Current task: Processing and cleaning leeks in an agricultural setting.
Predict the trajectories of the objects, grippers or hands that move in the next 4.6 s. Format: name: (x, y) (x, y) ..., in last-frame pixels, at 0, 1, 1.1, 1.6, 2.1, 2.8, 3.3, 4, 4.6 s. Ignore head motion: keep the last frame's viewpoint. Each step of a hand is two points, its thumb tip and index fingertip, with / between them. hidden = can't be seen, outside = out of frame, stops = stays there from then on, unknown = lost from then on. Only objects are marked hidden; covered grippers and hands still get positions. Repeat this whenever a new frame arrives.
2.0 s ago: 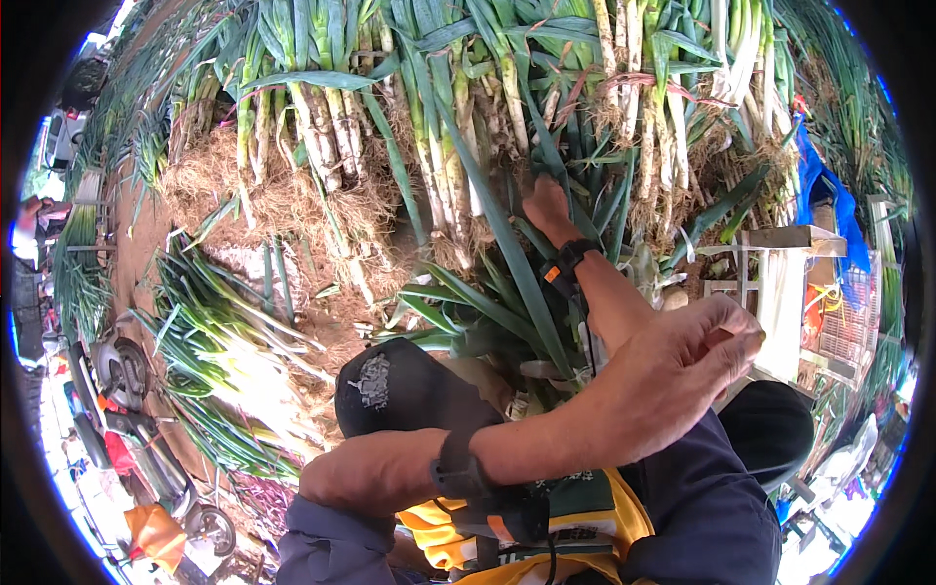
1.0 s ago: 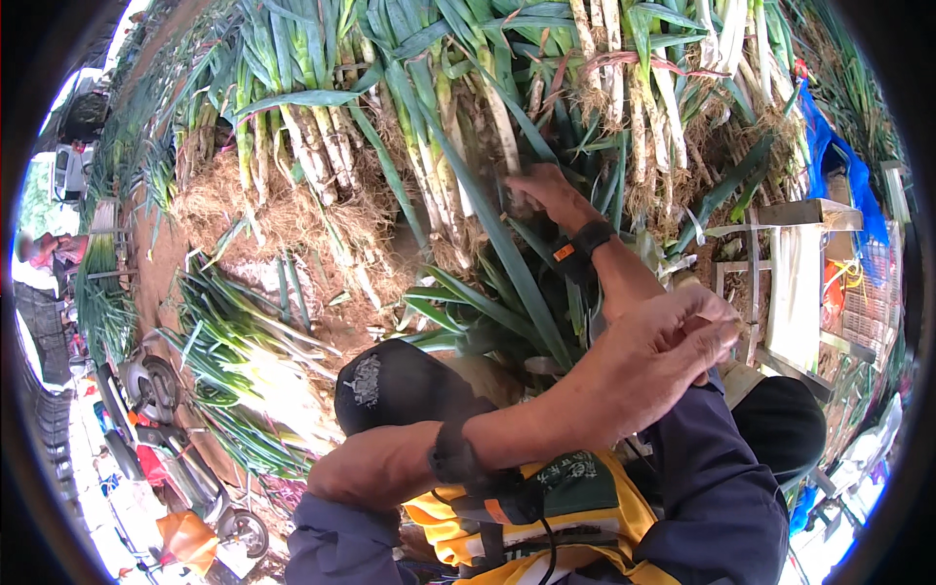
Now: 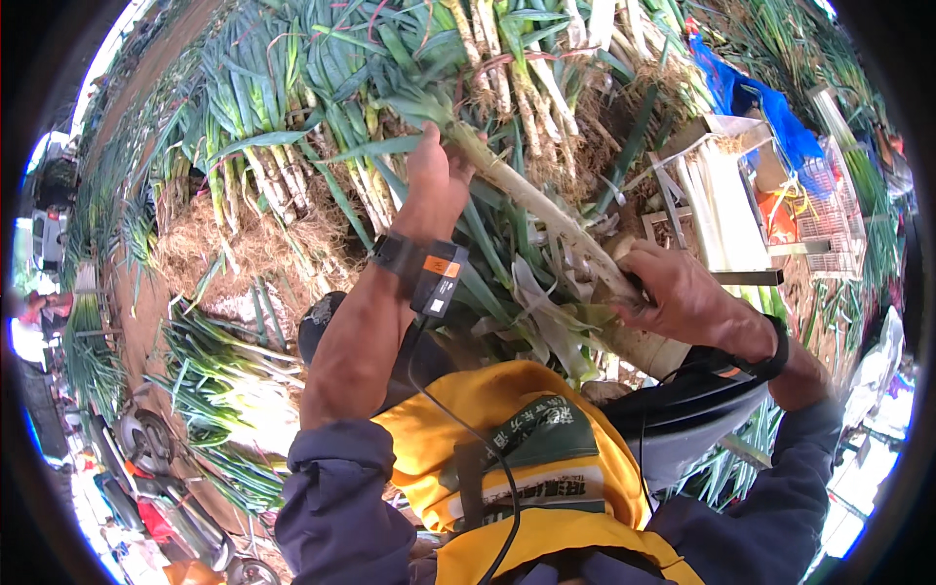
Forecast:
long leek with white stalk and green leaves: (475, 151) (473, 112) (482, 111) (461, 117) (430, 115) (435, 105) (480, 107) (463, 137) (417, 118)
left hand: (424, 121)/(452, 126) (434, 60)/(456, 47) (434, 59)/(460, 50) (420, 52)/(451, 44) (383, 46)/(415, 27) (411, 56)/(412, 44) (414, 47)/(432, 43) (442, 61)/(437, 44) (371, 48)/(361, 41)
right hand: (613, 316)/(622, 283) (554, 276)/(565, 257) (552, 234)/(559, 221) (480, 122)/(479, 118) (487, 183)/(506, 180) (537, 166)/(547, 143) (463, 88)/(475, 68) (460, 118)/(475, 112) (525, 244)/(527, 229)

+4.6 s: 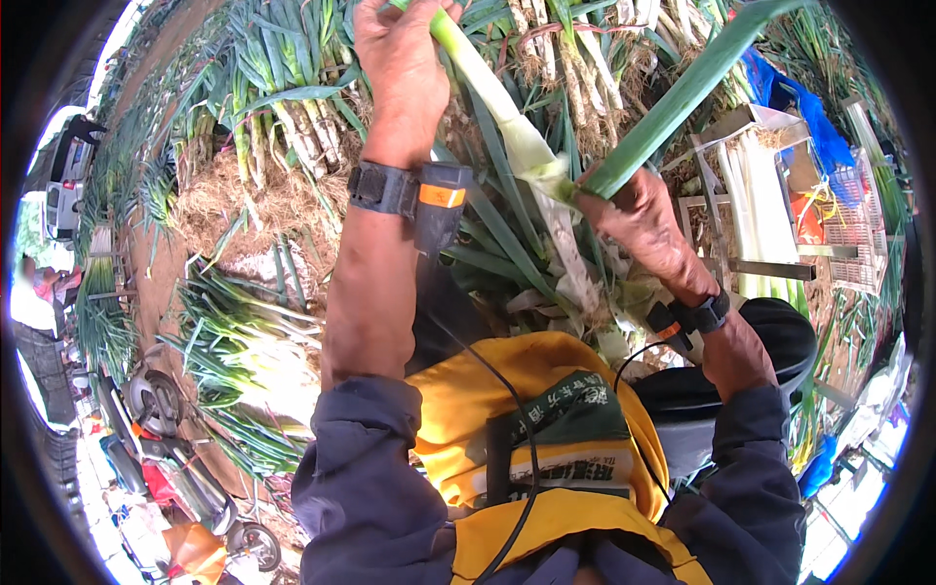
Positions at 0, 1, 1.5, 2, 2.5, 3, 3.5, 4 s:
long leek with white stalk and green leaves: (471, 66) (368, 79) (369, 78) (341, 81) (372, 61) (433, 50) (460, 65) (433, 58)
left hand: outside (287, 24)/(269, 27) (239, 60)/(258, 43) (221, 63)/(252, 46) (264, 24)/outside outside outside outside
right hand: (577, 204)/(579, 189) (568, 227)/(567, 219) (574, 224)/(575, 177) (687, 192)/(676, 199) (587, 180)/(587, 166) (488, 95)/(490, 81) (497, 101)/(492, 89) (565, 113)/(556, 115)

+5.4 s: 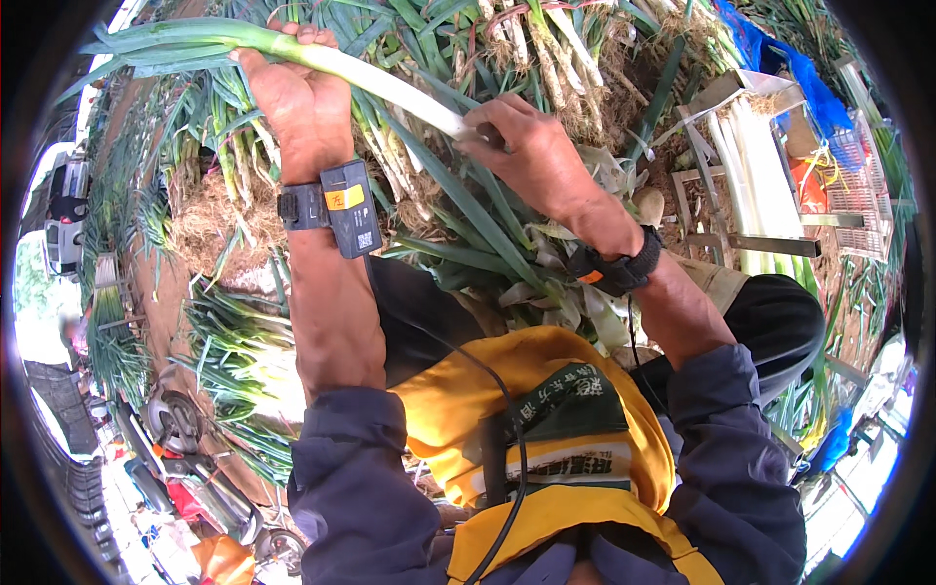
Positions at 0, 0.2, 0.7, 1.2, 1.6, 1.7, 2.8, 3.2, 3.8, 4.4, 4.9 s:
long leek with white stalk and green leaves: (339, 64) (338, 65) (338, 80) (325, 85) (326, 93) (327, 96) (360, 52) (474, 32) (834, 69) (792, 248) hidden
left hand: (230, 59)/(281, 29) (229, 57)/(277, 32) (231, 47)/(238, 50) (211, 69)/(230, 64) (219, 95)/(240, 82) (220, 96)/(243, 81) (258, 70)/(275, 54) (347, 23)/(370, 6) (479, 38)/(491, 39) (507, 71)/(513, 75) (533, 50)/(538, 52)
right hand: (468, 149)/(474, 124) (463, 144)/(472, 131) (538, 122)/(546, 124) (600, 214)/(600, 199) (579, 192)/(570, 185) (580, 188)/(574, 187) (554, 230)/(549, 211) (527, 22)/(489, 42) unknown

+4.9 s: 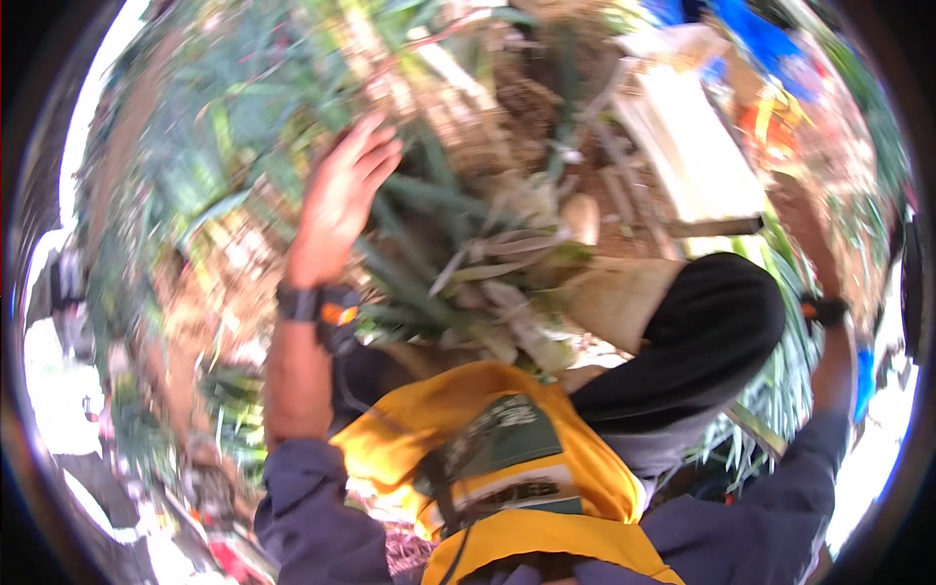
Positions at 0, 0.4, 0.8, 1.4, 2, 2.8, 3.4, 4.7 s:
thick leek with a bent green leaf: hidden hidden hidden (209, 257) (209, 257) (236, 191) (200, 244) (313, 203)
bunch of loose green leek leaves: (417, 256) (417, 256) (417, 256) (411, 290) (396, 313) (411, 308) stops
left hand: (368, 123)/(387, 114) (224, 157)/(240, 143) (173, 272)/(180, 253) (168, 296)/(174, 266) (172, 292)/(178, 267) (170, 285)/(178, 262) (181, 266)/(188, 248) (239, 102)/(256, 86)
right hand: (789, 208)/(784, 188) (618, 43)/(557, 41) (347, 191)/(375, 149) (404, 326)/(390, 316) (346, 334)/(358, 317) (349, 199)/(367, 188) (359, 260)/(376, 251) (604, 335)/(586, 293)

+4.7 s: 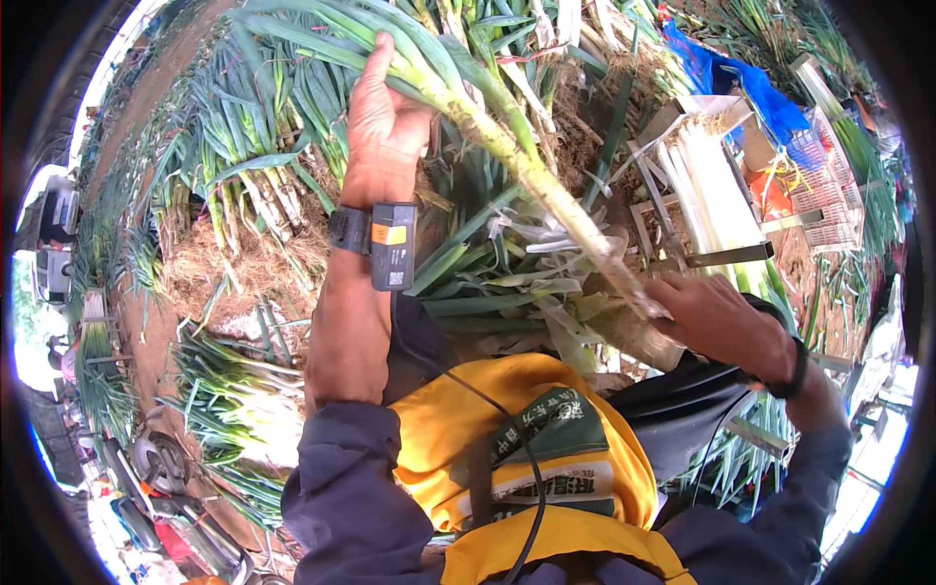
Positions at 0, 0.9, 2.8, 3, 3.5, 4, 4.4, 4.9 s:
thick leek with a bent green leaf: (490, 135) (374, 159) (373, 164) (364, 164) (380, 160) (379, 158) (369, 160) (363, 164)
left hand: (384, 40)/(393, 36) (262, 89)/(259, 75) (279, 81)/(294, 65) (263, 81)/(277, 63) (283, 84)/(290, 68) (299, 85)/(303, 68) (291, 93)/(294, 75) (305, 99)/(284, 93)
right hand: (656, 321)/(647, 282) (570, 319)/(567, 313) (396, 183)/(387, 145) (394, 199)/(388, 179) (489, 209)/(491, 193) (394, 173)/(399, 145) (386, 181)/(395, 165) (409, 194)/(389, 189)

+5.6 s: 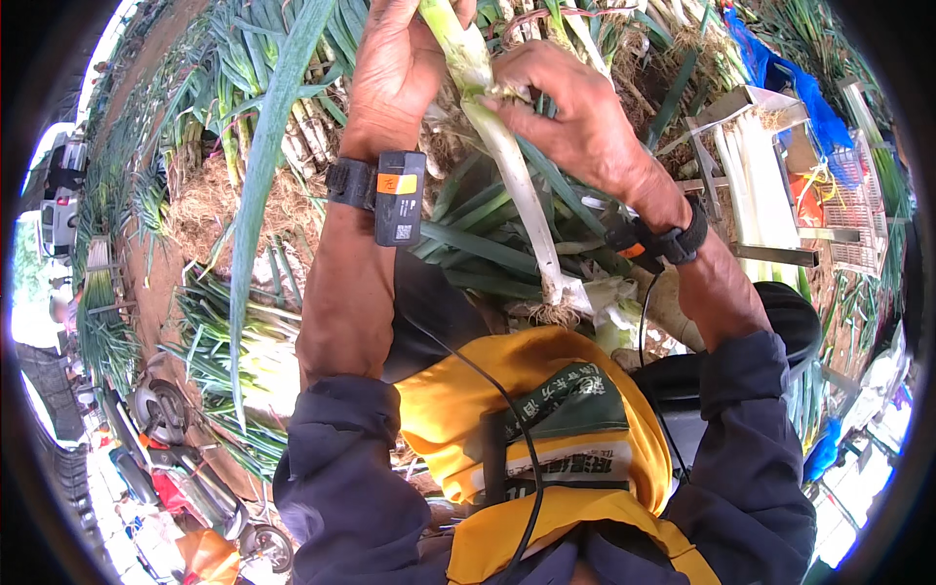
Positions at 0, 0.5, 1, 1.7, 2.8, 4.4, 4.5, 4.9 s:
thick leek with a bent green leaf: (475, 88) (472, 86) (423, 66) (340, 82) (345, 76) hidden hidden (791, 310)
left hand: outside outside outside (222, 46)/(259, 33) (266, 91)/(278, 84) (601, 55)/(600, 63) (622, 78)/(620, 85) (626, 134)/(622, 138)
right hand: (496, 106)/(501, 84) (505, 134)/(513, 117) (531, 286)/(534, 273) (551, 242)/(559, 207) (751, 172)/(723, 167) unknown

